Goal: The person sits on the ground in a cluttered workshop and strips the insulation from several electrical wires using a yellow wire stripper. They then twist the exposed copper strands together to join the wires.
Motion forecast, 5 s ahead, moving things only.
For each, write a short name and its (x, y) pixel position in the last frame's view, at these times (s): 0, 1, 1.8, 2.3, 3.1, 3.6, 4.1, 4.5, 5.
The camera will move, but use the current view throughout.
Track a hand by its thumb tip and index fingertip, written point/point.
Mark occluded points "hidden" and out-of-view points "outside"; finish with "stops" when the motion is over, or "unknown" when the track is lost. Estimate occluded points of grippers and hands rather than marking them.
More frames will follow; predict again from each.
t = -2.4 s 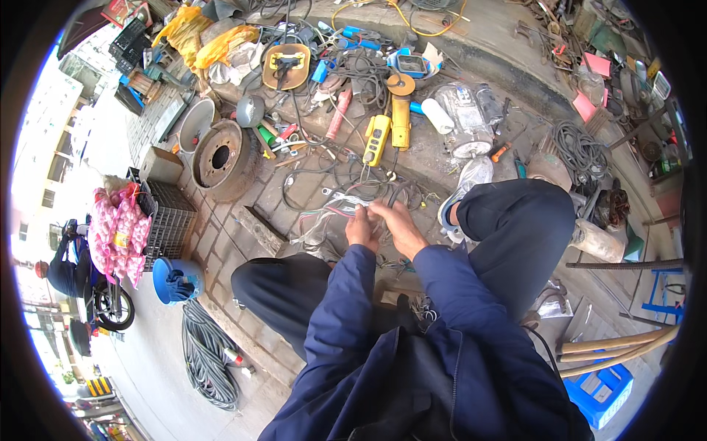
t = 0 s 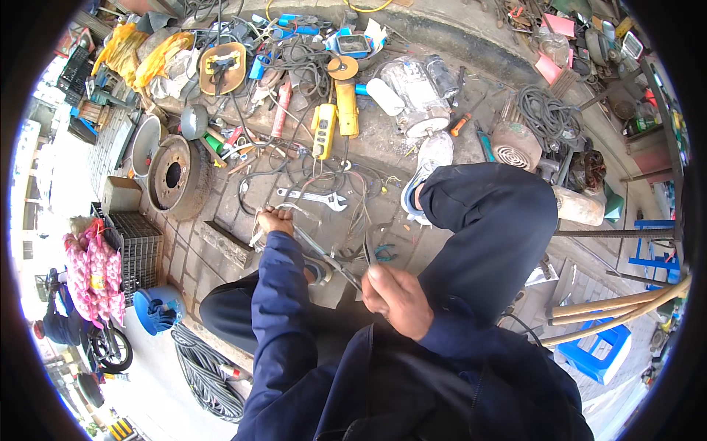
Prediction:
bundle of thin multicoloured wires: (276, 224) (294, 221) (291, 221) (304, 210) (301, 221) (291, 223) (291, 217) (300, 215) (296, 222)
dark grey cable sheath: (368, 251) (341, 189) (355, 244) (370, 239) (347, 181) (332, 204) (331, 239) (371, 229) (331, 174)
left hand: (265, 206)/(273, 207) (305, 222)/(314, 214) (283, 218)/(288, 220) (291, 199)/(302, 198) (313, 207)/(324, 202) (306, 217)/(310, 213) (306, 218)/(308, 221) (315, 210)/(320, 208) (308, 221)/(317, 212)
right hand: (367, 270)/(365, 299) (342, 185)/(334, 195) (352, 277)/(350, 289) (383, 225)/(374, 243) (355, 179)/(348, 189) (330, 207)/(328, 227) (333, 262)/(337, 281) (395, 272)/(401, 298) (352, 172)/(346, 192)

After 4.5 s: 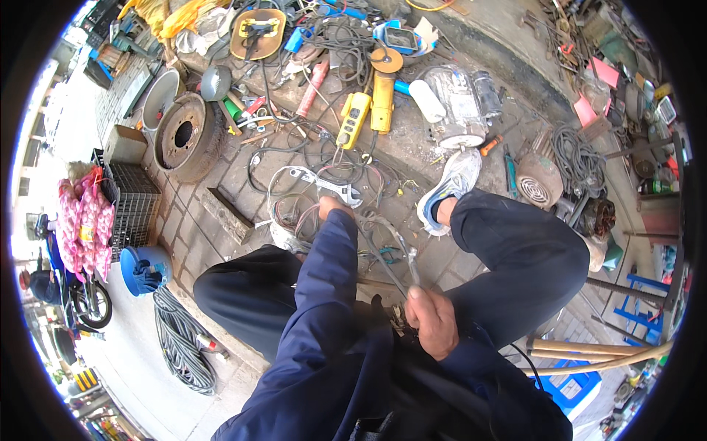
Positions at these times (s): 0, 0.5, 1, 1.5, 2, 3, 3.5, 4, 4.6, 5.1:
bundle of thin multicoloured wires: (309, 201) (305, 208) (303, 204) (290, 204) (304, 204) (273, 196) (260, 210) (267, 209) (264, 218) (268, 225)
dark grey cable sheath: (398, 240) (378, 167) (374, 169) (360, 168) (367, 177) (406, 214) (385, 92) (186, 53) (198, 165) (198, 165)
left hand: (327, 199)/(331, 198) (317, 209)/(329, 202) (317, 197)/(325, 193) (317, 198)/(326, 197) (331, 202)/(336, 198) (246, 182)/(254, 180) (296, 192)/(296, 192) (309, 183)/(316, 188) (297, 176)/(298, 179) (309, 179)/(309, 195)
right hand: (415, 289)/(414, 315) (389, 176)/(379, 196) (375, 171)/(364, 171) (356, 177)/(346, 191) (363, 207)/(360, 228) (404, 252)/(400, 271) (385, 34)/(376, 69) (79, 55)/(91, 63) (252, 168)/(261, 159) (324, 194)/(329, 200)

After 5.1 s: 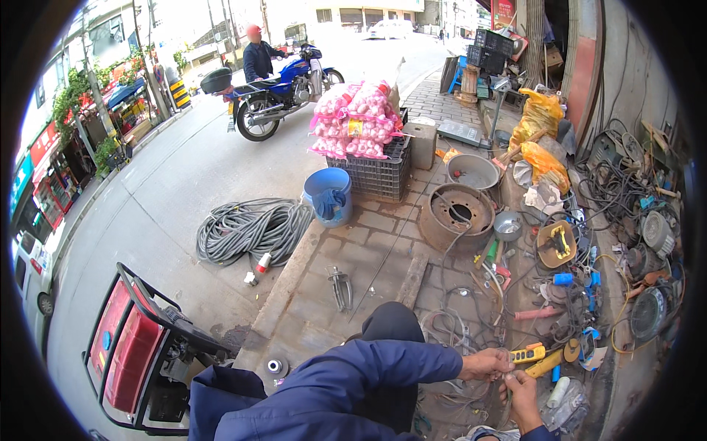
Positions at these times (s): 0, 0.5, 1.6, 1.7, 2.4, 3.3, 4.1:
bundle of thin multicoloured wires: (470, 347) (478, 367) (487, 361) (489, 361) (472, 357) (474, 374) (473, 324)
left hand: (515, 363)/(503, 367) (491, 398)/(489, 397) (467, 375)/(466, 384) (467, 373)/(467, 382) (475, 364)/(477, 368) (440, 426)/(454, 423) (474, 284)/(481, 283)
right hand: (508, 376)/(505, 380) (540, 369)/(536, 372) (556, 361)/(545, 364) (554, 362)/(543, 364) (467, 409)/(462, 413) (484, 371)/(477, 372) (477, 390)/(478, 386)

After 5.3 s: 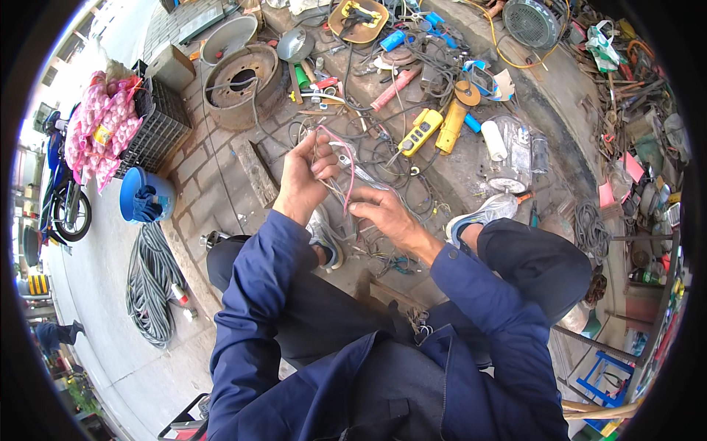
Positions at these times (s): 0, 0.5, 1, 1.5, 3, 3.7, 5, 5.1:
bundle of thin multicoloured wires: (340, 171) (341, 162) (352, 166) (367, 177) (300, 158) (292, 124) (342, 165) (325, 167)
thin grey wire: hidden hidden hidden hidden (403, 162) (395, 161) (379, 196) (382, 212)
thin pink wire: (350, 160) (362, 155) (372, 153) (392, 167) hidden hidden hidden hidden
left hand: (310, 132)/(326, 138) (329, 139)/(345, 140) (372, 160)/(366, 159) (399, 201)/(402, 198) (283, 126)/(283, 135) (306, 116)/(303, 128) (364, 156)/(367, 168) (340, 154)/(344, 163)
right hand: (352, 209)/(344, 206) (367, 194)/(364, 196) (384, 177)/(383, 183) (402, 157)/(400, 163) (477, 185)/(453, 203) (490, 150)/(480, 165) (365, 203)/(376, 222) (355, 221)/(368, 244)

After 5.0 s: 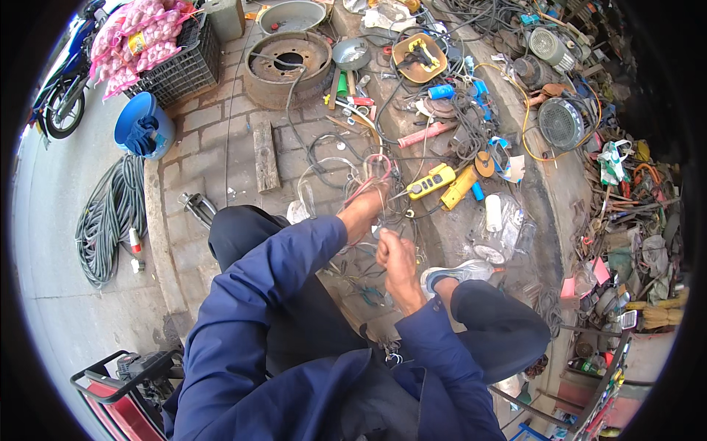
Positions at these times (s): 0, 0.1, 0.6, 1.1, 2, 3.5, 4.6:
bundle of thin multicoloured wires: (365, 185) (345, 180) (284, 159) (296, 157) (295, 121) (368, 188) (377, 198)
thin grey wire: (392, 226) (390, 242) (531, 324) (504, 303) (450, 272) hidden hidden
left hand: (387, 185)/(386, 197) (364, 174)/(365, 184) (296, 139)/(300, 142) (289, 88)/(291, 95) (280, 84)/(299, 91) (402, 190)/(415, 200) (395, 196)/(402, 198)
right hand: (383, 228)/(387, 249) (374, 241)/(378, 266) (615, 339)/(592, 361) (539, 277)/(528, 297) (447, 258)/(444, 271) (393, 216)/(392, 217) (398, 234)/(397, 229)

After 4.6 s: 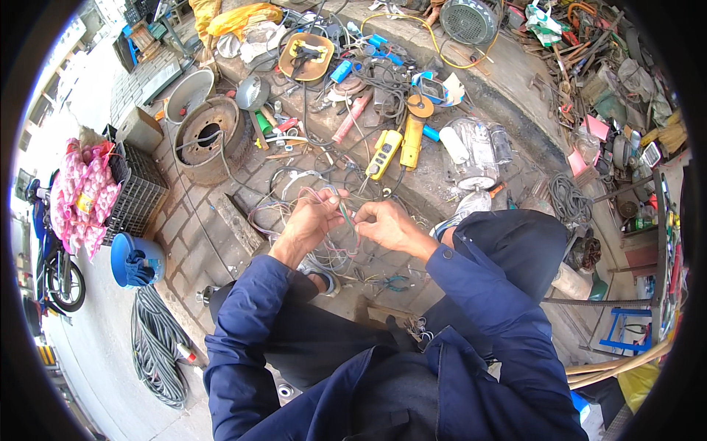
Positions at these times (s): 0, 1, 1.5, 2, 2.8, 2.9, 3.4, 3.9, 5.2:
bundle of thin multicoloured wires: (323, 209) (244, 193) hidden hidden (309, 174) (307, 170) (323, 175) (318, 186) (174, 227)
thin pink wire: (315, 196) (265, 231) (607, 165) (524, 180) (386, 174) (403, 168) (354, 227) (365, 231) (571, 208)
left hand: (336, 198)/(344, 195) (225, 171)/(228, 176) (220, 169)/(225, 172) (225, 164)/(233, 166) (315, 174)/(323, 173) (322, 174)/(329, 172) (341, 186)/(345, 175) (334, 183)/(342, 187) (154, 211)/(159, 208)
right hand: (359, 228)/(359, 224) (339, 286)/(351, 286) (631, 159)/(623, 196) (545, 128)/(541, 142) (414, 181)/(397, 166) (423, 177)/(418, 148) (362, 216)/(359, 208) (356, 215)/(358, 219) (644, 211)/(635, 227)

